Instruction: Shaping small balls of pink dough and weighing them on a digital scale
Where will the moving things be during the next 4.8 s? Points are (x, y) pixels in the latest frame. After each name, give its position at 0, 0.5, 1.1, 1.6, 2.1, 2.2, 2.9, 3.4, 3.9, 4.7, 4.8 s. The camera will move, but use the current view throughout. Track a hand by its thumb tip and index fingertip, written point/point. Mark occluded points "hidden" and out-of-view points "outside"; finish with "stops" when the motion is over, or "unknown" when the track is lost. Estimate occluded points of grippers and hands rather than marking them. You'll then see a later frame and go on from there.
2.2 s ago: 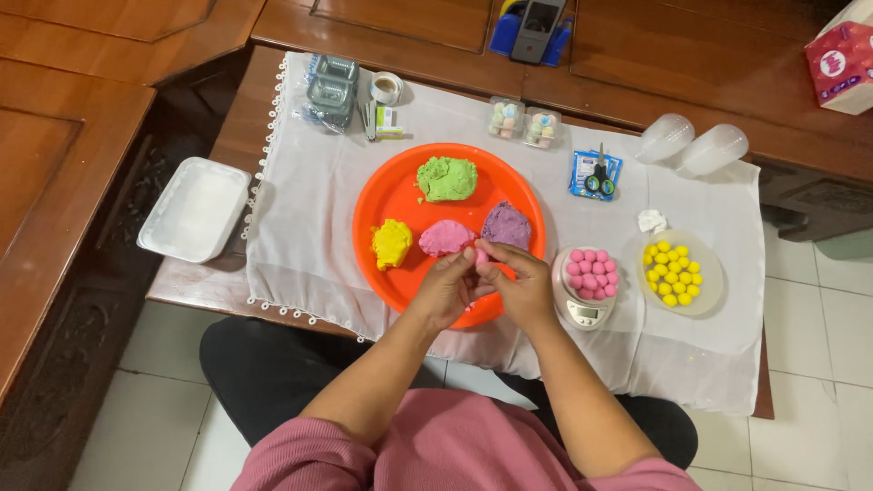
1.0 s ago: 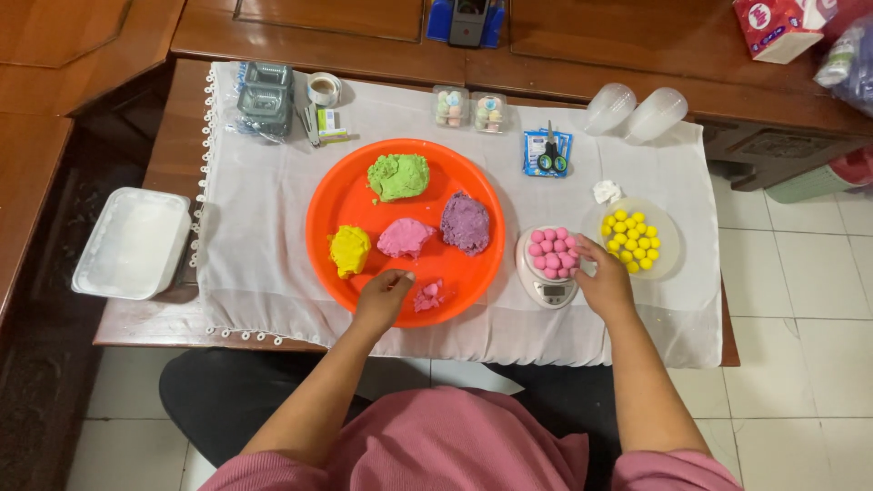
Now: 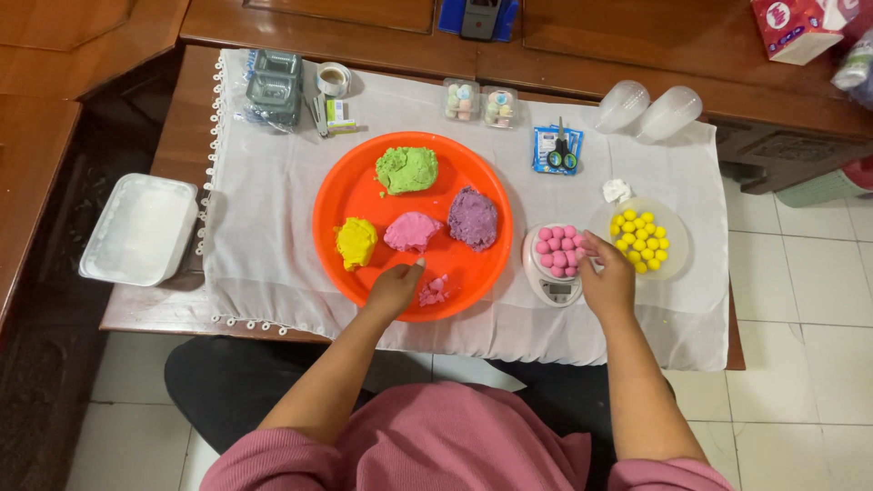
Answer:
small pink dough ball: (434, 289) (427, 295) (427, 291) (427, 274) (407, 270) (408, 271) (413, 277) hidden hidden (410, 276) (414, 277)
left hand: (421, 266)/(414, 276) (424, 257)/(419, 277) (396, 245)/(398, 263) (403, 236)/(428, 258) (402, 237)/(417, 261) (402, 238)/(417, 261) (419, 246)/(423, 266) (410, 249)/(414, 270) (411, 248)/(412, 269) (411, 263)/(417, 256) (410, 249)/(425, 259)
right hand: (578, 257)/(584, 233) (448, 301)/(442, 291) (435, 293)/(431, 287) (426, 280)/(427, 263) (452, 269)/(449, 263) (440, 285)/(436, 269) (444, 273)/(445, 274) (443, 282)/(443, 273) (441, 280)/(445, 280) stops

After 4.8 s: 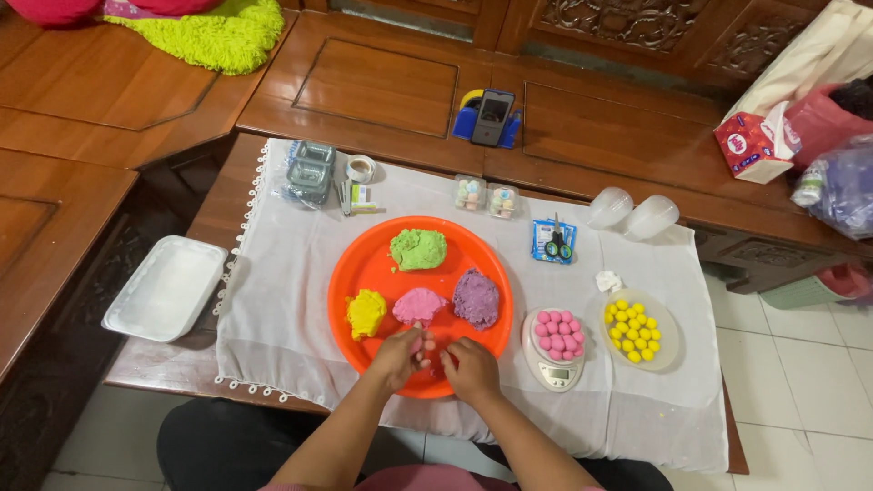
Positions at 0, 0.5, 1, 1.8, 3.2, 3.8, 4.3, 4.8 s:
small pink dough ball: (417, 352) hidden hidden hidden (424, 341) (423, 349) (422, 356) (424, 328)
left hand: (415, 325)/(429, 335) (412, 335)/(423, 336) (411, 322)/(415, 337) (421, 334)/(425, 341) (426, 320)/(437, 341) (402, 328)/(413, 349) (433, 334)/(436, 331) (420, 301)/(433, 322)
right hand: (445, 355)/(450, 357) (445, 355)/(448, 357) (444, 354)/(447, 357) (444, 354)/(447, 356) (431, 354)/(428, 338) (438, 371)/(434, 365) (434, 368)/(436, 367) (430, 370)/(435, 363)

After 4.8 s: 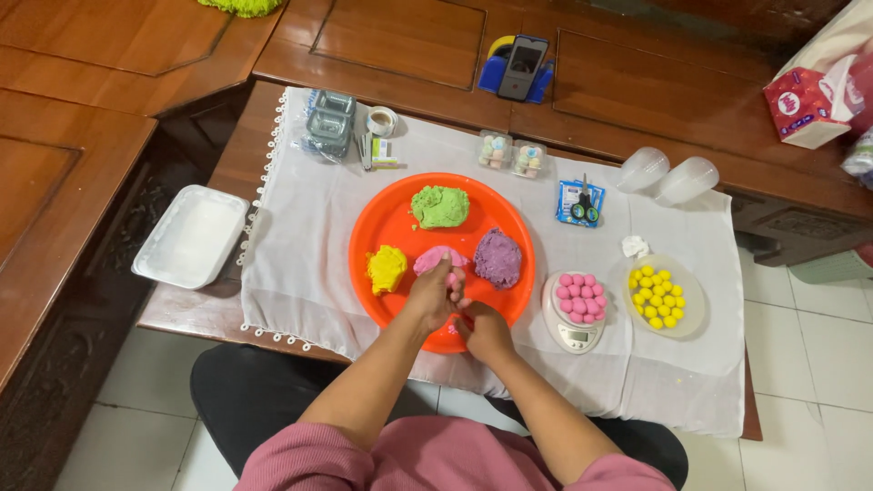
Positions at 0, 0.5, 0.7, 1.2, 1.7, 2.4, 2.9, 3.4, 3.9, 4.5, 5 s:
small pink dough ball: (452, 280) (443, 298) (435, 301) (443, 294) (453, 301) (459, 303) (428, 308) (428, 306) (424, 314) (419, 306) (434, 288)
left hand: (448, 253)/(460, 274) (448, 281)/(460, 280) (447, 293)/(451, 274) (446, 276)/(453, 281) (449, 270)/(465, 296) (461, 281)/(464, 309) (436, 299)/(445, 278) (432, 291)/(439, 291) (430, 284)/(432, 309) (428, 287)/(432, 276) (433, 264)/(444, 282)
right hand: (455, 321)/(460, 316) (460, 322)/(459, 317) (463, 320)/(460, 314) (463, 314)/(463, 308) (466, 303)/(463, 292) (464, 309)/(462, 304) (463, 318)/(463, 310) (481, 246)/(475, 240) (472, 235)/(465, 239) (480, 265)/(479, 267) (469, 316)/(464, 310)

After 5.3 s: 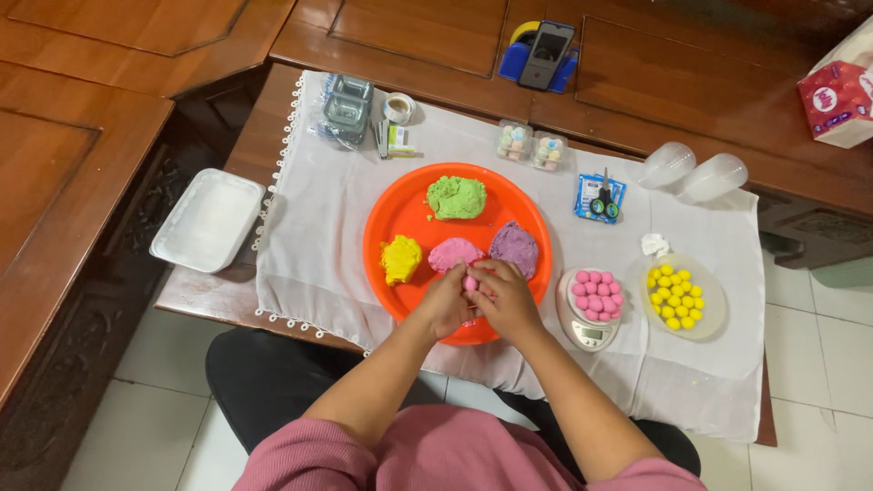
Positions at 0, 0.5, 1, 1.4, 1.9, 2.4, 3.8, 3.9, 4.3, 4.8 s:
small pink dough ball: (469, 282) (478, 278) (479, 274) (482, 275) (479, 273) (488, 275) (493, 269) stops
left hand: (461, 258)/(477, 276) (475, 271)/(475, 278) (473, 258)/(479, 274) (474, 265)/(476, 275) (474, 259)/(481, 271) (479, 269)/(483, 272) (486, 259)/(492, 270) (484, 266)/(489, 273) (487, 257)/(492, 268) (477, 251)/(488, 267)
right hand: (470, 293)/(464, 270) (474, 285)/(473, 270) (478, 277)/(479, 259) (478, 280)/(477, 265) (477, 279)/(476, 262) (483, 280)/(484, 267) (484, 275)/(491, 258) (486, 279)/(490, 262) (491, 268)/(491, 254) (480, 277)/(494, 250)

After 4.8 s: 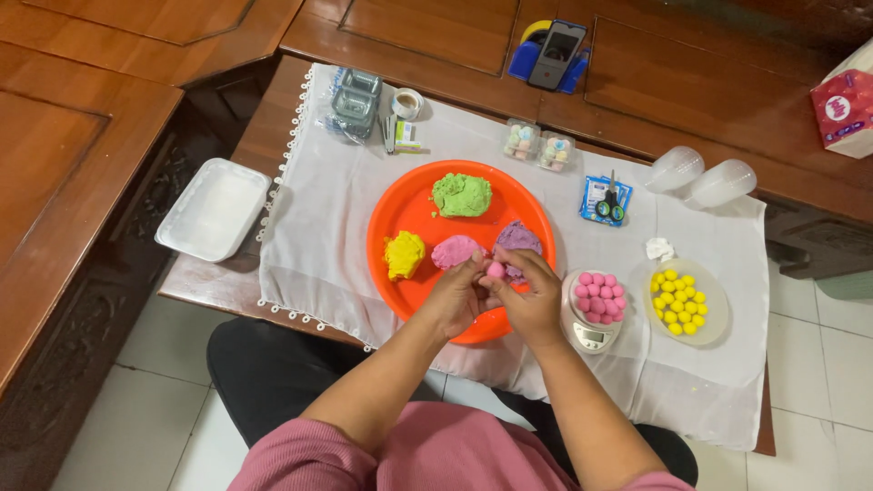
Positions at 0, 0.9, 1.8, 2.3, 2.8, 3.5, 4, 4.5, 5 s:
small pink dough ball: (495, 270) (498, 268) (500, 266) (503, 267) (494, 272) (502, 277) (502, 276) (529, 272) (631, 300)
left hand: (480, 251)/(490, 267) (489, 257)/(489, 266) (493, 262)/(495, 271) (500, 257)/(501, 266) (489, 256)/(493, 276) (494, 266)/(494, 273) (495, 262)/(499, 277) (505, 272)/(514, 284) (482, 297)/(478, 295)
right hand: (482, 277)/(496, 250) (483, 276)/(495, 249) (498, 269)/(498, 256) (495, 276)/(502, 253) (489, 278)/(492, 259) (495, 278)/(496, 264) (497, 283)/(499, 264) (528, 281)/(534, 260) (634, 310)/(631, 286)

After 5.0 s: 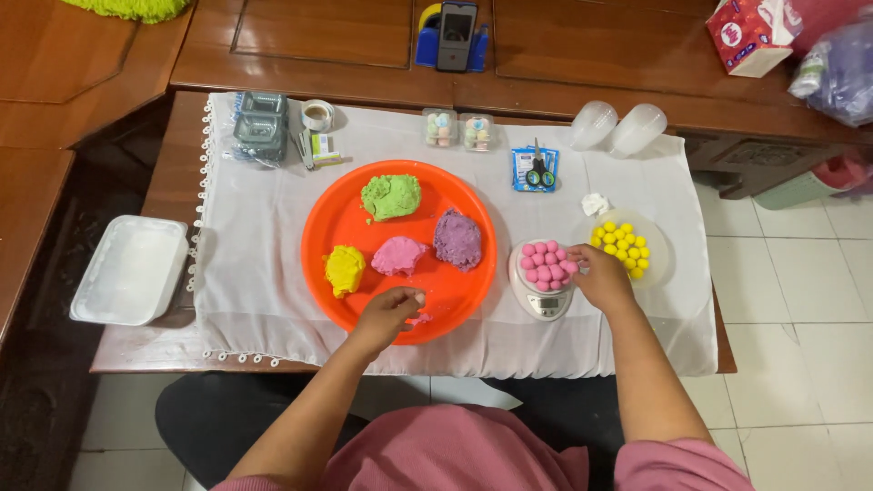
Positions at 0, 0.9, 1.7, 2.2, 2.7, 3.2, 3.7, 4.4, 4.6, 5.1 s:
large lump of pink dough: (400, 255) (400, 255) (419, 289) (403, 269) (396, 264) stops
small piece of pink dough: hidden hidden hidden (376, 307) (401, 307) (412, 305) (419, 297) (413, 306) (409, 305) (403, 310)
left hand: (423, 298)/(423, 297) (374, 289)/(382, 294) (393, 269)/(408, 289) (368, 269)/(387, 292) (405, 281)/(412, 302) (395, 282)/(408, 294) (402, 282)/(415, 306) (414, 282)/(417, 295) (404, 278)/(417, 301) (400, 281)/(408, 297)
right hand: (575, 276)/(568, 254) (425, 296)/(423, 256) (418, 310)/(418, 274) (417, 281)/(397, 256) (430, 277)/(406, 259) (420, 322)/(413, 292) (414, 315)/(416, 288) (428, 300)/(429, 282) (429, 296)/(427, 282) (415, 304)/(424, 296)

